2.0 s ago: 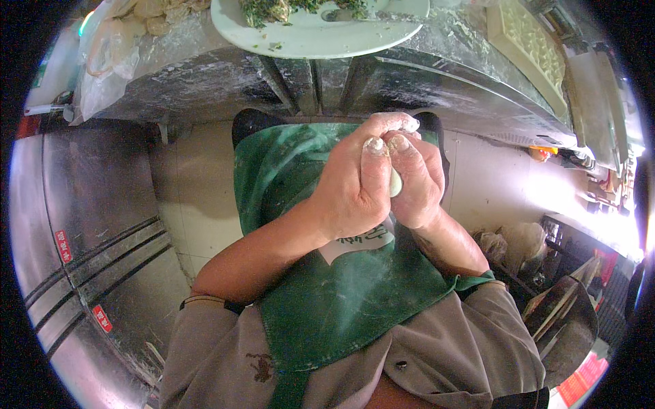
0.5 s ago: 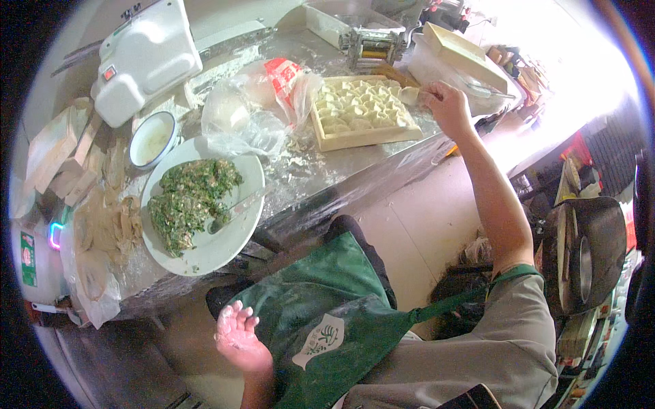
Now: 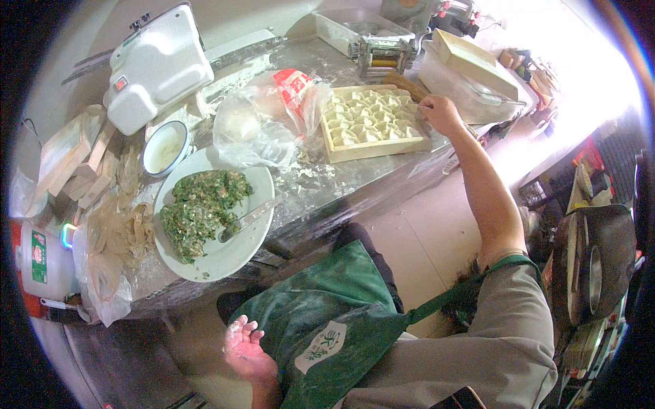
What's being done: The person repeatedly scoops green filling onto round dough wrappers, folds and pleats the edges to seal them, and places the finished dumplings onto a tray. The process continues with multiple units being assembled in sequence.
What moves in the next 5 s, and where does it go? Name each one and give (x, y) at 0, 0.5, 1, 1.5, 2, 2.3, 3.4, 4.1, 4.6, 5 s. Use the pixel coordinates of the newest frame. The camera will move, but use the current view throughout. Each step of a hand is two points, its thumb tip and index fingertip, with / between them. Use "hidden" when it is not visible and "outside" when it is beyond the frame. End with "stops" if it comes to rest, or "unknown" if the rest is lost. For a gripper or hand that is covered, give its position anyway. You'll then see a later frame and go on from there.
clear plastic bag with red print: (268, 118) (268, 118) (272, 116) (249, 98) (253, 96) (267, 106) (265, 94) (196, 162) (270, 109) (268, 126)
stack of round dough wrappers: hidden hidden hidden hidden hidden hidden hidden (186, 302) (143, 263) (136, 275)
left hand: (226, 338)/(237, 320) (215, 322)/(222, 309) (141, 262)/(146, 252) (138, 258)/(152, 251) (138, 260)/(153, 251) (139, 258)/(152, 248) (140, 255)/(153, 248) (215, 294)/(204, 273) (145, 250)/(145, 247) (139, 266)/(124, 256)
right hand: (423, 109)/(424, 110) (418, 108)/(417, 109) (312, 139)/(306, 133) (258, 83)/(249, 73) (255, 80)/(258, 85) (280, 140)/(280, 127) (254, 103)/(255, 92) (223, 295)/(215, 267) (292, 125)/(294, 123) (308, 181)/(297, 167)

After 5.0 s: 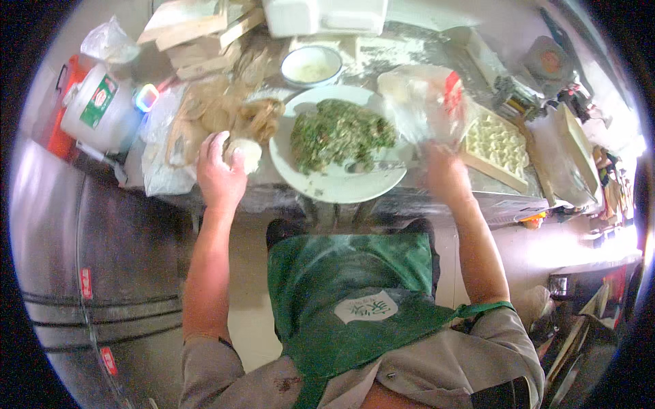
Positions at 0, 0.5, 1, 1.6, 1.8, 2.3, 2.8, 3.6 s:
metal filling spatula: (381, 166) (386, 170) (394, 166) (384, 156) (358, 142) (448, 163) (477, 149) (437, 172)
round dough wrapper: hidden hidden hidden (266, 134) (343, 190) (404, 210) (443, 185) (402, 224)
left hand: (236, 151)/(225, 133) (250, 173)/(244, 157) (249, 163)/(247, 155) (243, 130)/(257, 122) (313, 179)/(334, 167) (375, 193)/(383, 199) (438, 214)/(426, 167) (251, 166)/(250, 156)
right hand: (432, 164)/(428, 148) (409, 179)/(405, 167) (419, 176)/(417, 167) (368, 184)/(367, 190) (370, 174)/(348, 173) (418, 200)/(414, 187) (446, 171)/(443, 163) (411, 213)/(411, 204)

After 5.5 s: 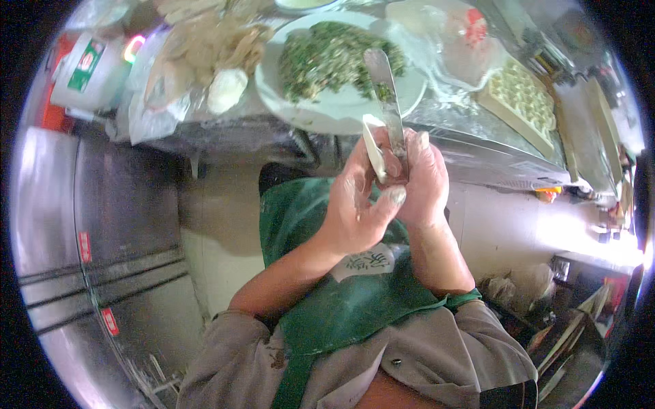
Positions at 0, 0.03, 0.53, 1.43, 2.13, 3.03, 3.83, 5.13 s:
metal filling spatula: (388, 105) (377, 105) (384, 102) (362, 100) (366, 125) (328, 134) (347, 135) (355, 201)
round dough wrapper: (374, 148) (363, 149) (324, 171) (326, 155) (330, 152) (315, 147) (319, 150) (328, 197)
left hand: (401, 189)/(389, 137) (396, 186)/(383, 139) (315, 168)/(332, 151) (316, 145)/(331, 135) (310, 139)/(333, 124) (294, 136)/(314, 113) (297, 140)/(318, 124) (310, 183)/(328, 173)
right hand: (415, 133)/(389, 143) (409, 132)/(380, 144) (414, 132)/(403, 113) (385, 102)/(373, 97) (392, 133)/(384, 124) (363, 150)/(349, 138) (380, 155)/(371, 145) (387, 219)/(379, 212)

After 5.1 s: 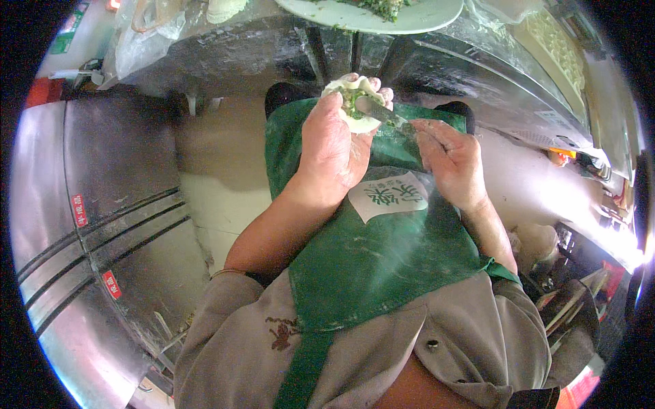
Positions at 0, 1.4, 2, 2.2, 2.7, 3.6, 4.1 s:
metal filling spatula: (386, 115) (391, 40) (392, 94) (385, 95) (404, 105) outside outside
round dough wrapper: (355, 104) (356, 54) (357, 93) (367, 97) (375, 105) (344, 105) (332, 96)
left hand: (334, 87)/(358, 77) (328, 40)/(357, 23) (335, 72)/(368, 66) (344, 74)/(377, 69) (359, 81)/(390, 83) (302, 83)/(351, 77) (276, 79)/(338, 65)
right hand: (422, 138)/(412, 130) (436, 65)/(421, 50) (433, 120)/(414, 96) (434, 120)/(414, 99) (443, 103)/(430, 100) outside outside

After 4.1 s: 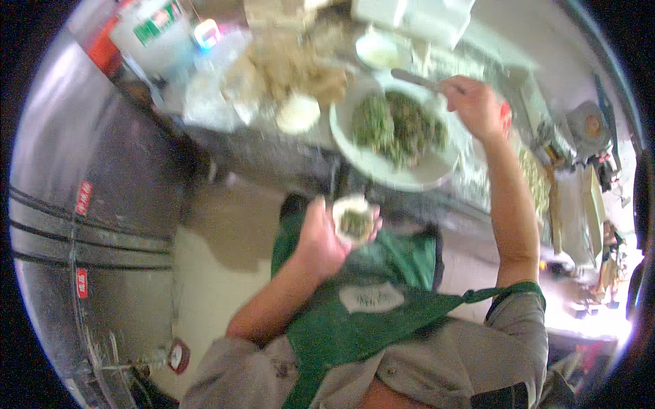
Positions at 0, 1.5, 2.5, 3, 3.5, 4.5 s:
metal filling spatula: (424, 83) (443, 166) stops
round dough wrapper: (353, 221) (382, 220) (381, 245) (389, 239) (393, 237) (393, 245)
left hand: (319, 196)/(363, 198) (374, 206)/(394, 202) (371, 209)/(404, 232) (383, 238)/(389, 224) (382, 235)/(391, 223) (386, 246)/(394, 236)
right hand: (448, 87)/(442, 89) (396, 237)/(397, 225) (391, 240)/(396, 233) (395, 237)/(399, 234) (401, 236)/(404, 234) (402, 247)/(408, 240)

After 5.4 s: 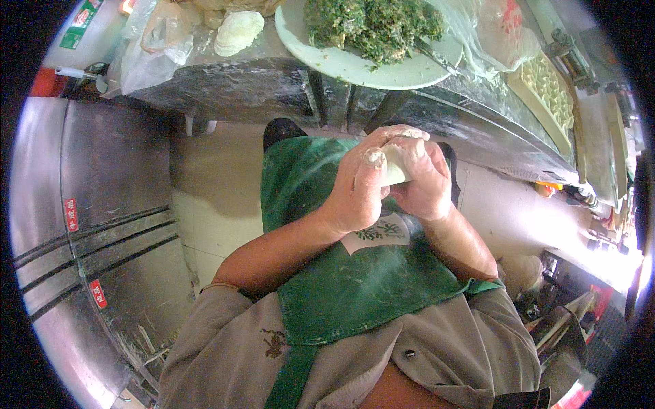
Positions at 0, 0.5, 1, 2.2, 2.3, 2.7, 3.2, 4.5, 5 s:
metal filling spatula: (437, 57) (437, 57) (437, 57) (437, 57) (437, 57) (437, 57) (437, 57) (452, 78) (450, 74)
round dough wrapper: (393, 167) (398, 182) (399, 174) (576, 136) (566, 134) (565, 132) hidden hidden hidden
round dough wrapper: hidden hidden hidden hidden hidden hidden hidden (228, 17) (386, 103)
left hand: (386, 150)/(411, 139) (391, 155)/(411, 143) (387, 146)/(405, 132) (327, 145)/(366, 137) (324, 148)/(363, 141) (332, 150)/(364, 146) (338, 148)/(356, 145) (225, 12)/(231, 15) (318, 107)/(325, 83)
right hand: (402, 156)/(376, 158) (399, 152)/(379, 158) (402, 144)/(377, 153) (582, 144)/(580, 142) (573, 140)/(572, 140) (571, 133)/(570, 131) (570, 116)/(574, 111) (454, 121)/(446, 110) (388, 106)/(388, 108)

